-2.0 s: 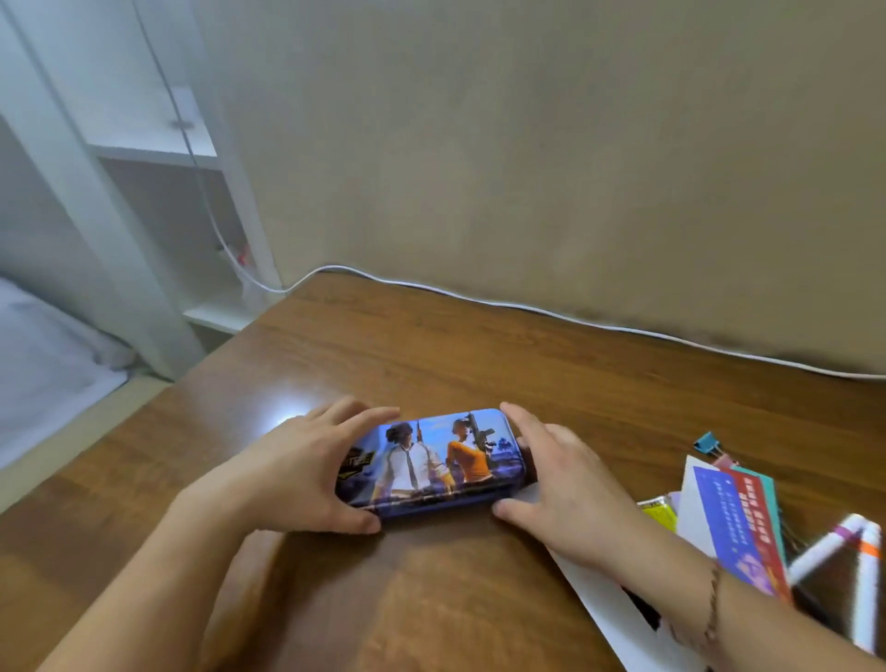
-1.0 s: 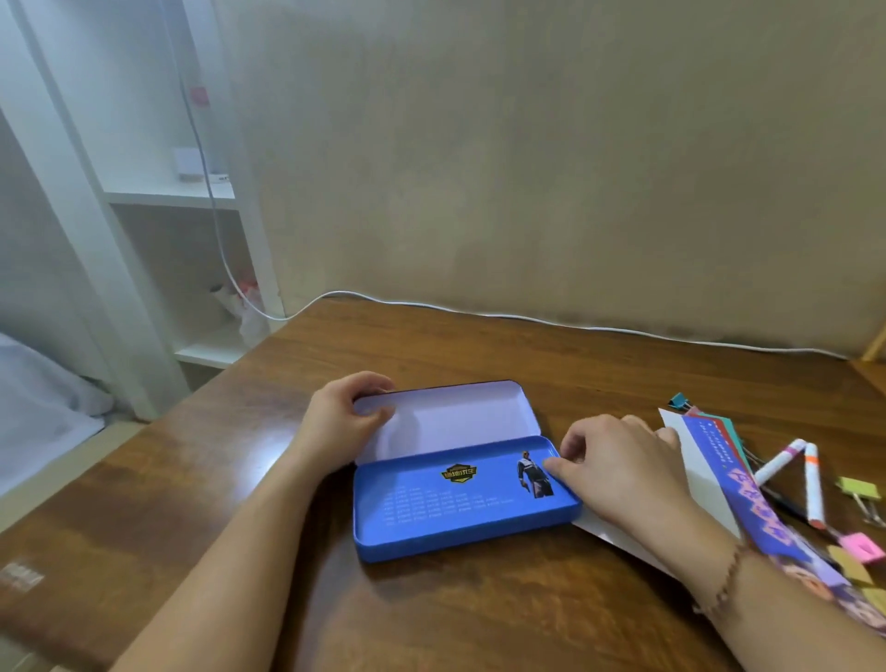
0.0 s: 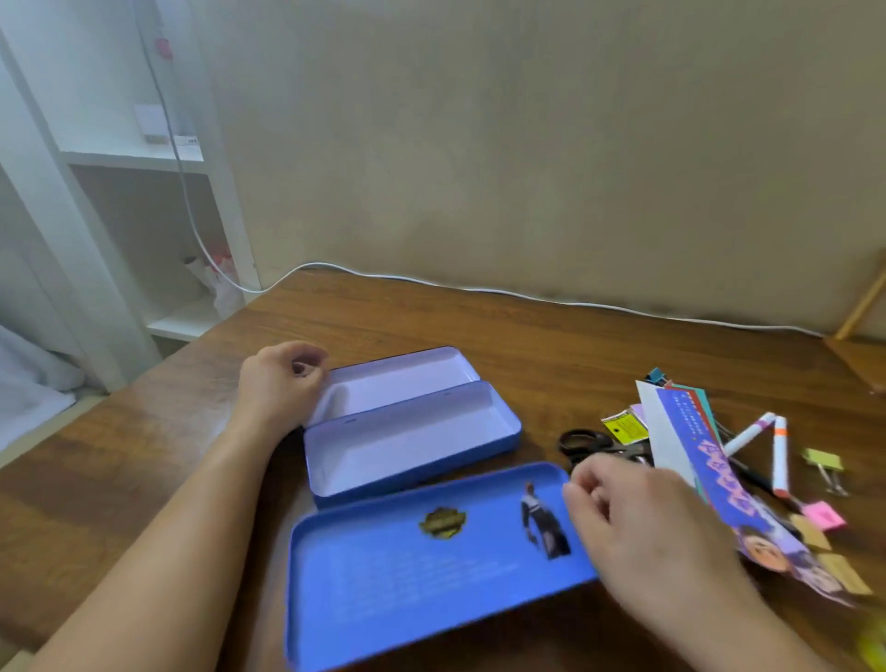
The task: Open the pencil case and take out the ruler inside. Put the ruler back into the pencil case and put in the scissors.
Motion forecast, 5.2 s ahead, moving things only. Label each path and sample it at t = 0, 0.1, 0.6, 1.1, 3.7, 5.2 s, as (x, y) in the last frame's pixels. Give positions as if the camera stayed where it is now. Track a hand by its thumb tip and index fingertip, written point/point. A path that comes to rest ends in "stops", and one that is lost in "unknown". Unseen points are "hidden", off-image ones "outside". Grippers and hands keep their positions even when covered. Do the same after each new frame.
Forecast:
blue inner tray: (440, 564) (430, 586) (389, 556) stops
orange bookmark with white back: (664, 441) (664, 441) (664, 441) (603, 477) hidden hidden
dark red bookmark with white back: (588, 512) (588, 512) (588, 512) (588, 512) hidden (557, 439)
blue-violet bookmark: (717, 471) (717, 471) (717, 471) (717, 471) (717, 471) (657, 446)
left hand: (318, 367)/(325, 358) (320, 353)/(325, 347) (527, 370)/(529, 337) (548, 463)/(558, 421) unknown
right hand: (563, 473)/(575, 493) (548, 491)/(560, 507) (682, 533)/(649, 420) (633, 524)/(604, 450) unknown

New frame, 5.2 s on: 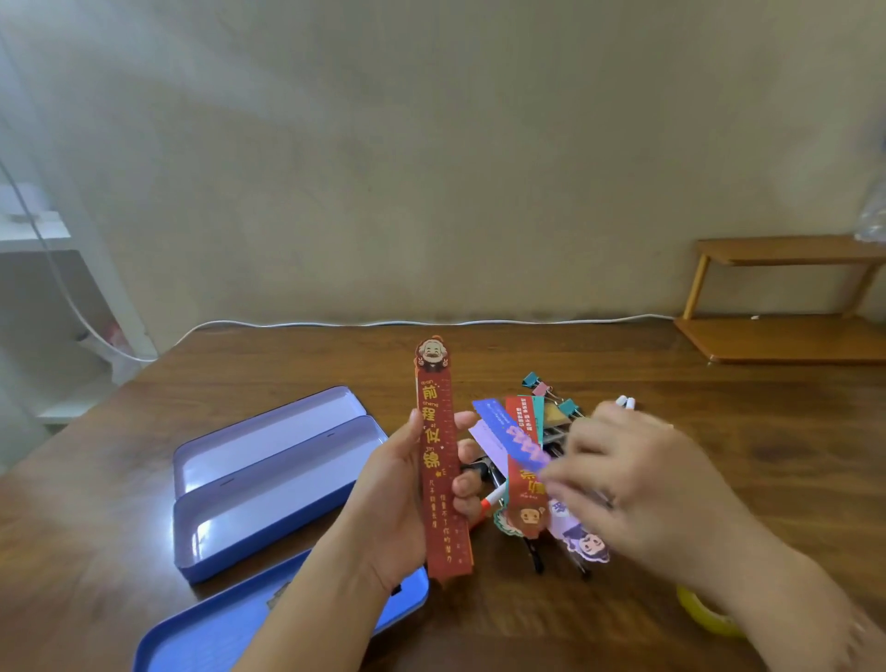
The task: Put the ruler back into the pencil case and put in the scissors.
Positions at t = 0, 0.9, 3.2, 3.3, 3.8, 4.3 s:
blue-violet bookmark: (526, 446) (509, 517) hidden hidden hidden hidden
lilac bookmark: (533, 488) (533, 488) (506, 555) (490, 536) (446, 499) (481, 542)
red bookmark: (525, 468) (525, 468) (525, 468) (525, 468) (534, 468) (572, 396)
left hand: (431, 406)/(481, 421) (521, 456)/(581, 503) (621, 480)/(660, 520) (518, 449)/(566, 487) (435, 422)/(495, 440) (498, 441)/(552, 477)
right hand: (545, 486)/(547, 484) (555, 383)/(542, 363) (543, 431)/(539, 414) (587, 394)/(562, 403) (555, 479)/(585, 503) (661, 386)/(653, 362)

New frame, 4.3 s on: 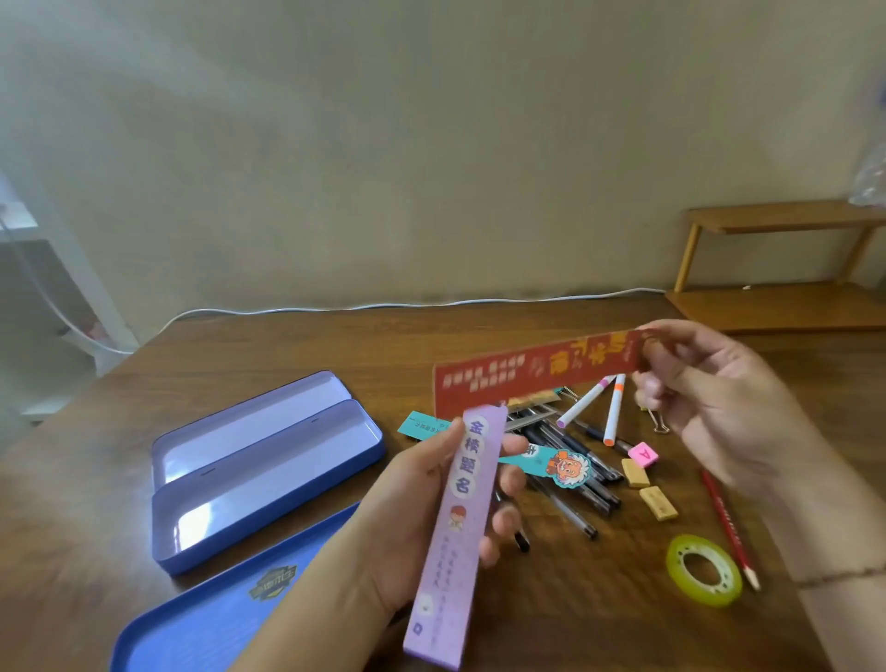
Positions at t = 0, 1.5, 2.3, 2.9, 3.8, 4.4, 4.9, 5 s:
red bookmark: (547, 367) (430, 490) hidden hidden hidden hidden hidden hidden
teal bookmark: (509, 453) (527, 443) (491, 547) (398, 461) (397, 435) (277, 392) (237, 460) (234, 472)
left hand: (480, 420)/(536, 454) (425, 405)/(479, 424) (506, 448)/(573, 499) (358, 393)/(404, 381) (309, 353)/(346, 323) (237, 326)/(231, 279) (190, 510)/(191, 436) (211, 545)/(201, 439)
right hand: (647, 357)/(638, 333) (562, 440)/(586, 445) (531, 408)/(535, 398) (426, 588)/(418, 515) (450, 514)/(475, 476) (364, 461)/(369, 436) (315, 439)/(303, 425) (305, 445)/(297, 434)

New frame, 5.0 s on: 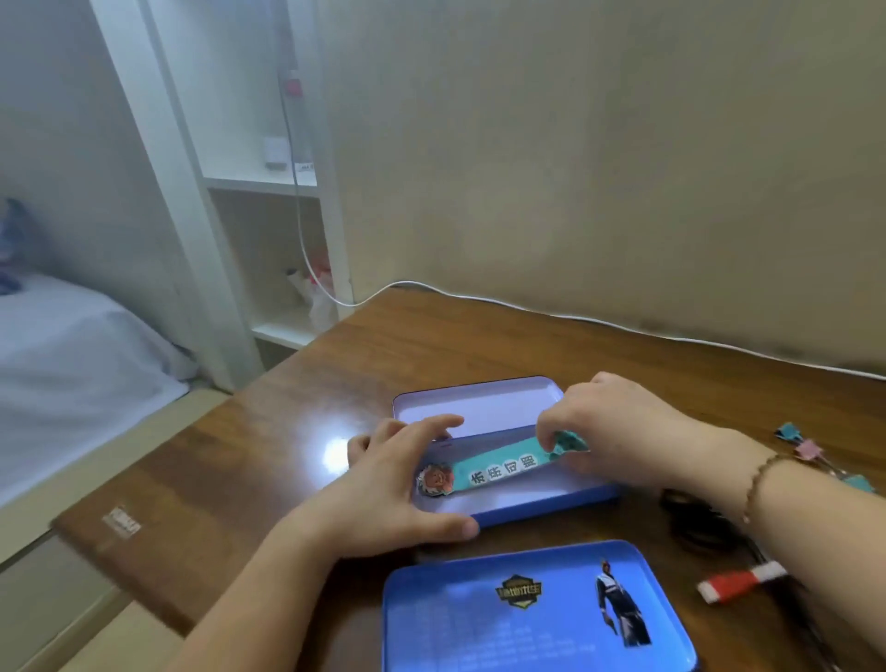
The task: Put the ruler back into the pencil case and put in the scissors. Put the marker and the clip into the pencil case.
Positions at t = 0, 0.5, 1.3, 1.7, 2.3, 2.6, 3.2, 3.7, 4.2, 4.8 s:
teal bookmark: (501, 464) (501, 466) (563, 484) stops
black-handled scissors: (720, 531) (727, 525) (739, 516) (751, 480) (498, 484) (499, 487) (529, 499) stops
white marker with red cap: (750, 578) (750, 578) (750, 578) (750, 578) (750, 578) (750, 578) (750, 578) (750, 578) (830, 559) (857, 525)
left hand: (473, 529)/(467, 418) (466, 536)/(475, 424) (483, 490)/(491, 428) (476, 519)/(482, 426) (468, 531)/(467, 418) (471, 528)/(473, 424) (525, 524)/(525, 439) (880, 635)/(830, 546) (775, 541)/(753, 547) (752, 491)/(750, 481)
right hand: (548, 455)/(538, 440) (538, 465)/(540, 444) (748, 521)/(728, 502) (777, 490)/(776, 489) (513, 475)/(497, 469) (503, 485)/(485, 468) outside outside (833, 571)/(805, 523) (865, 575)/(844, 530)

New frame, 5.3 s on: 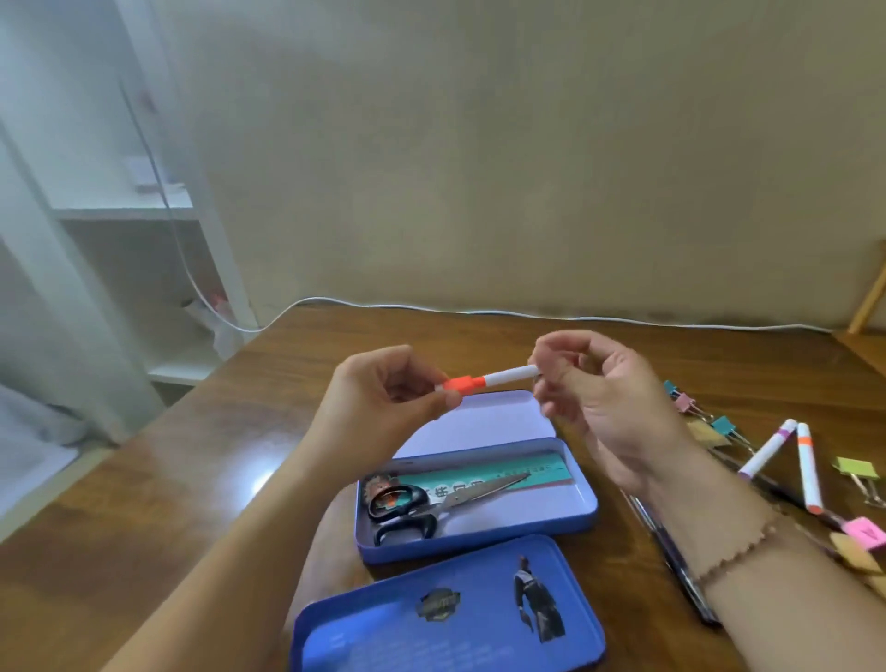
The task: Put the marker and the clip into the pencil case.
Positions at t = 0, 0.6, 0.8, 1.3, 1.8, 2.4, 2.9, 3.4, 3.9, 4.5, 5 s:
white marker with red cap: (489, 380) (436, 464) (438, 471) (447, 464) stops
white marker with purple band: (768, 450) (768, 450) (768, 450) (768, 450) (753, 466) (675, 404) (464, 465) (499, 467) stops
white marker with orange band: (808, 468) (808, 468) (808, 468) (808, 468) (808, 468) (808, 468) (808, 468) (808, 468) (808, 468) (811, 481) (785, 389)
left hand: (461, 401)/(447, 395) (403, 458)/(413, 462) (416, 471)/(414, 469) (407, 471)/(419, 475) (467, 536)/(470, 469) (445, 482)/(466, 435) (424, 455)/(448, 457) (438, 473)/(444, 475) (439, 473)/(447, 474) (459, 512)/(446, 501) (459, 503)/(442, 495)
right hand: (533, 356)/(536, 347) (481, 464)/(482, 459) (473, 475)/(475, 469) (511, 404)/(516, 409) (765, 445)/(724, 428) (705, 417)/(666, 387) (480, 459)/(475, 458) (537, 434)/(547, 438) (543, 423)/(553, 419) (774, 433)/(805, 442) (790, 417)/(802, 381)

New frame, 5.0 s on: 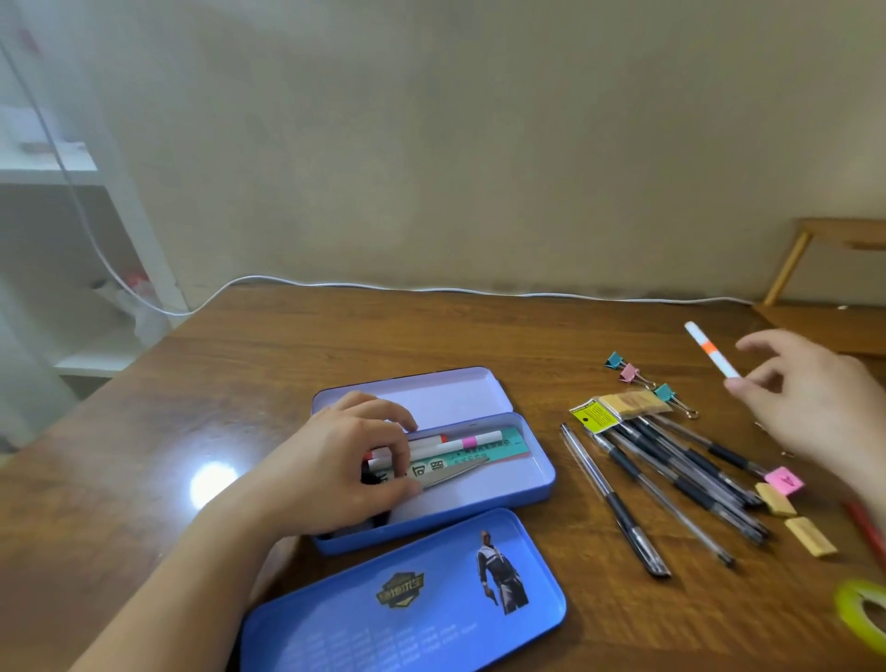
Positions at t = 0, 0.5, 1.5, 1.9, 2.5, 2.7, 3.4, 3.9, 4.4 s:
white marker with orange band: (717, 356) (441, 463) (471, 451) stops
yellow binder clip: (774, 428) (774, 428) (774, 428) (780, 429) (712, 388) (549, 415) (511, 436) stops
left hand: (419, 485)/(400, 479) (393, 457)/(400, 458) (419, 465)/(424, 455) (519, 459)/(522, 433) (463, 452)/(471, 448) (458, 443)/(467, 446) (438, 439)/(454, 443) (452, 445)/(454, 442) (561, 467)/(537, 435)
right hand: (722, 382)/(732, 348) (472, 436)/(466, 434) (764, 363)/(758, 357) (771, 430)/(765, 409) (701, 383)/(707, 382) (543, 403)/(551, 405) (496, 416)/(501, 410) (543, 393)/(545, 390) (757, 469)/(749, 446)

